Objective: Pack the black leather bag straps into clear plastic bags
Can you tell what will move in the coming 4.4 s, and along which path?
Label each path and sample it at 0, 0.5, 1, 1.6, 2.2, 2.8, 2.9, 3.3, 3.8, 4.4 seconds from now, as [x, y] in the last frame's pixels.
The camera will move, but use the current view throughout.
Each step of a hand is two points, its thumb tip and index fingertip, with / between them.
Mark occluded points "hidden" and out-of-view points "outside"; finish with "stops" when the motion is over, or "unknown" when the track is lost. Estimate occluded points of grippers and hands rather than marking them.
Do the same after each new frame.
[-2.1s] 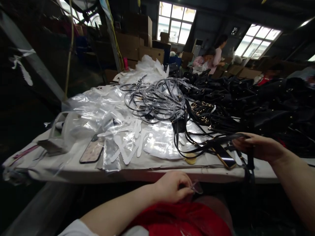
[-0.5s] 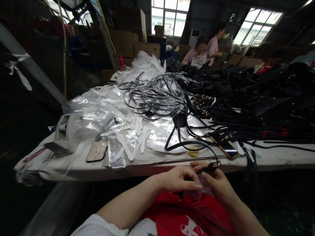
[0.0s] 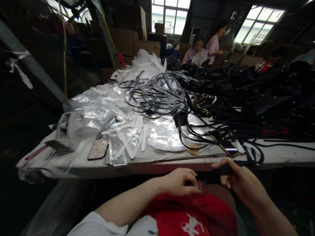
black leather strap with gold hardware: [225, 170] [249, 171] [243, 175] [241, 176] [240, 173] [237, 170] [237, 169] [231, 165] [236, 160] [251, 164]
narrow clear plastic bag: [201, 187] [194, 177] [192, 175] [191, 177] [198, 179] [200, 176] [202, 176] [202, 165] [205, 168] [215, 165]
left hand: [202, 195]/[197, 194] [193, 183]/[190, 183] [195, 183]/[194, 182] [193, 184]/[192, 182] [197, 182]/[200, 183] [200, 170]/[202, 176] [203, 171]/[204, 176] [202, 162]/[203, 166] [205, 164]/[207, 166] [217, 165]/[217, 166]
right hand: [227, 162]/[220, 164] [282, 158]/[273, 160] [274, 161]/[273, 166] [270, 162]/[269, 168] [257, 157]/[254, 160] [250, 155]/[248, 158] [251, 153]/[248, 156] [249, 154]/[245, 157] [257, 151]/[252, 154] [270, 152]/[261, 155]

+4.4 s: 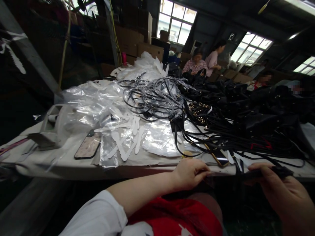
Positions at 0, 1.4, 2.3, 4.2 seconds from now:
black leather strap with gold hardware: [242, 176] [226, 171] [217, 173] [205, 161]
narrow clear plastic bag: [208, 174] [196, 177] [202, 176] [198, 172]
left hand: [210, 174]/[210, 175] [195, 171]/[194, 175] [197, 166]/[198, 171] [206, 161]/[206, 171]
right hand: [260, 166]/[252, 167] [233, 172]/[225, 161] [216, 162]/[210, 164] [204, 164]/[202, 161]

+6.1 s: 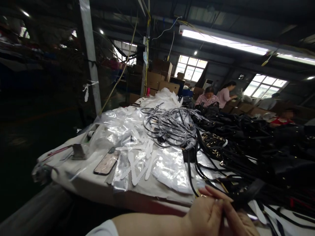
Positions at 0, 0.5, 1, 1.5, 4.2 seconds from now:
black leather strap with gold hardware: [239, 202] [274, 201] [313, 176] outside hidden
narrow clear plastic bag: [214, 225] [216, 230] [242, 212] [246, 208] hidden
left hand: [223, 202]/[229, 225] [268, 181]/[268, 207] [305, 163]/[297, 185] [309, 157]/[303, 177] [184, 175]/[187, 176]
right hand: [230, 196]/[215, 184] [276, 173]/[250, 161] outside/[292, 141] outside [208, 214]/[204, 214]

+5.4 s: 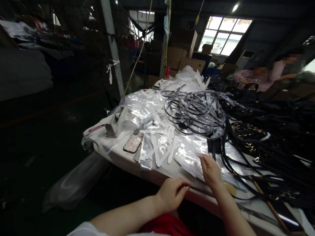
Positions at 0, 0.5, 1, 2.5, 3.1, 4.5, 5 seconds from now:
narrow clear plastic bag: [197, 168] [207, 196] [232, 212] [217, 220] [220, 219] [224, 227] [230, 222]
left hand: [187, 190]/[192, 188] [218, 225]/[210, 229] [227, 173]/[227, 186] [224, 215]/[215, 218] [226, 222]/[220, 226] [226, 230]/outside [229, 223]/outside
right hand: [200, 157]/[196, 156] [218, 210]/[207, 210] unknown

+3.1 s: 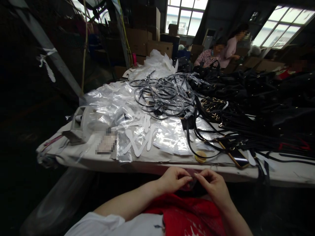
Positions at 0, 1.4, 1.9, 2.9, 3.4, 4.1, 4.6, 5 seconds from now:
narrow clear plastic bag: [192, 180] [195, 184] [198, 179] [191, 182] [190, 182] [213, 195] [206, 189] [206, 186]
black leather strap with gold hardware: hidden hidden hidden hidden [222, 148] [238, 162] [222, 173] [226, 172]
left hand: [194, 180]/[193, 184] [196, 185]/[195, 196] [197, 179]/[197, 190] [195, 189]/[191, 191] [193, 188]/[189, 193] [213, 201]/[215, 205] [209, 191]/[208, 204] [210, 187]/[208, 198]
right hand: [195, 174]/[199, 181] [194, 182]/[201, 187] [198, 183]/[197, 172] [198, 181]/[195, 187] [228, 148]/[223, 146] [244, 145]/[241, 139] [220, 169]/[209, 163] [223, 167]/[216, 164]

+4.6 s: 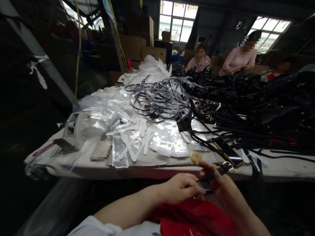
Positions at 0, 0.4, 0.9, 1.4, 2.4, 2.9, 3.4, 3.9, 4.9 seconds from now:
narrow clear plastic bag: [202, 189] [202, 187] [190, 178] [189, 181] [192, 180] [191, 181] [196, 185] [193, 175] [197, 188]
black leather strap with gold hardware: [217, 172] [220, 171] [233, 176] [230, 175] [237, 176] [235, 176] [229, 176] [213, 176] [209, 177]
left hand: [204, 191]/[205, 204] [205, 187]/[205, 199] [194, 178]/[190, 181] [195, 187]/[193, 187] [194, 183]/[193, 186] [194, 184]/[192, 187] [197, 179]/[201, 193] [189, 169]/[187, 180] [199, 177]/[195, 195]
right hand: [214, 169]/[204, 163] [217, 166]/[211, 163] [253, 165]/[242, 170] [251, 163]/[242, 170] [258, 164]/[248, 170] [252, 163]/[242, 169] [240, 163]/[231, 168] [220, 169]/[206, 165] [216, 159]/[200, 156]

